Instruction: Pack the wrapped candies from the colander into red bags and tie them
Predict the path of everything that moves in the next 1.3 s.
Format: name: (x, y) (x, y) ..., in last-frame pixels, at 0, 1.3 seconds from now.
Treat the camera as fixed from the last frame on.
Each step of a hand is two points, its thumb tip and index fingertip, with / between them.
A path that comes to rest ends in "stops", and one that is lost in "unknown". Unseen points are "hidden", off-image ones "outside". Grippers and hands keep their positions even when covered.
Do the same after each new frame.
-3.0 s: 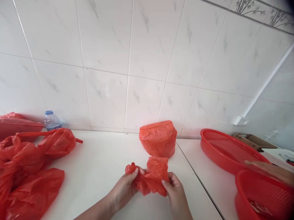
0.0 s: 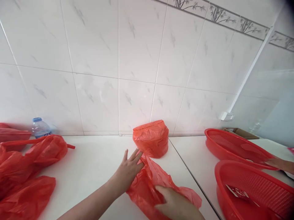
left hand: (131, 177)/(142, 167) (124, 172)/(137, 170)
right hand: (159, 207)/(153, 189) (157, 193)/(159, 171)

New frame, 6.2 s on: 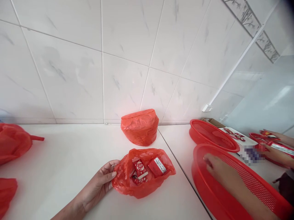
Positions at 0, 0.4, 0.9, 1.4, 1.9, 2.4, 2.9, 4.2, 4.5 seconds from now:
small red plastic bag: (143, 173) (140, 173) (142, 174) (141, 170) (140, 149) (140, 148) (146, 160) (144, 161) (143, 164)
handful of red and white wrapped candies: (146, 169) (146, 169) (146, 169) (142, 168) (145, 160) (149, 151) hidden hidden hidden
red and gold wrapped candy: hidden (159, 163) (148, 172) (146, 173) hidden hidden hidden hidden hidden
left hand: (119, 172)/(120, 163) (118, 172)/(120, 164) (118, 173)/(120, 165) (118, 172)/(121, 164) (122, 121)/(120, 113) (130, 117)/(132, 111) (154, 142)/(159, 137) (125, 176)/(130, 180) (140, 186)/(139, 150)
right hand: (208, 162)/(209, 165) (161, 163)/(159, 157) (170, 171)/(167, 171) (171, 148)/(175, 152) (186, 133)/(185, 137) (179, 131)/(171, 132) (156, 133)/(152, 144) (154, 140)/(152, 138) (156, 142)/(151, 142)

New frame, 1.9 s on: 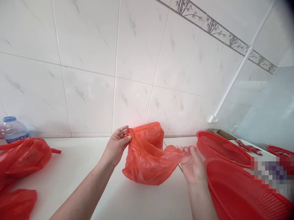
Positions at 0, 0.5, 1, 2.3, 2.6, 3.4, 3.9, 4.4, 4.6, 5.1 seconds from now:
small red plastic bag: (148, 162) (149, 160) (156, 172) (153, 175) (152, 179) (105, 167) (63, 163) stops
large stuffed red plastic bag: (149, 133) (149, 133) (149, 133) (149, 133) (149, 133) (149, 133) (149, 133) (152, 140) (157, 137) (154, 140)
handful of red and white wrapped candies: (153, 173) (157, 163) hidden hidden hidden hidden hidden hidden hidden hidden
left hand: (132, 134)/(130, 127) (139, 130)/(141, 125) (161, 155)/(166, 149) (135, 190)/(139, 193) (149, 203)/(146, 163) (107, 168)/(111, 168) (134, 156)/(137, 141) (149, 141)/(147, 137) (144, 138)/(143, 135) (145, 144)/(146, 141)
right hand: (191, 146)/(191, 150) (184, 143)/(177, 145) (163, 146)/(160, 157) (161, 153)/(158, 151) (163, 155)/(158, 155) (145, 166)/(145, 167) (160, 159)/(158, 164) (162, 158)/(160, 162) (164, 157)/(161, 159) (156, 157)/(164, 149)

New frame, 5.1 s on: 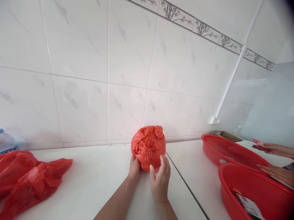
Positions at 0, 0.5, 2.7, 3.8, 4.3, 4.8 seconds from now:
large stuffed red plastic bag: (148, 147) (146, 148) (141, 142) stops
small red plastic bag: hidden hidden (165, 167) (152, 175) (155, 181) (164, 179)
left hand: (142, 151)/(143, 149) (140, 150)/(140, 146) (152, 159)/(151, 146) (155, 189)/(158, 194) (158, 188)/(158, 179) (143, 173)/(144, 175)
right hand: (153, 167)/(161, 156) (146, 138)/(153, 128) (177, 168)/(182, 159) (177, 170)/(175, 165) (165, 179)/(161, 180) (182, 177)/(180, 179)

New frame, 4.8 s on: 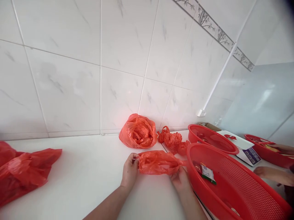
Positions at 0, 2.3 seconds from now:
small red plastic bag: (158, 163) (150, 176)
left hand: (140, 159)/(140, 160) (146, 173)/(146, 169)
right hand: (175, 160)/(172, 162) (159, 176)/(154, 176)

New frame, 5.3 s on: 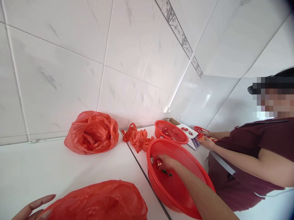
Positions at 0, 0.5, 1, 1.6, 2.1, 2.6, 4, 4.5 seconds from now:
small red plastic bag: hidden (100, 217) (92, 215) (96, 218) (99, 212) (92, 218) outside (110, 190)
handful of red and green-white candy packets: (162, 166) (143, 166) (99, 212) (102, 211) (102, 211) (102, 211) (102, 211) hidden
right hand: (163, 169)/(157, 162) (143, 175)/(134, 164) (104, 194)/(99, 183) unknown

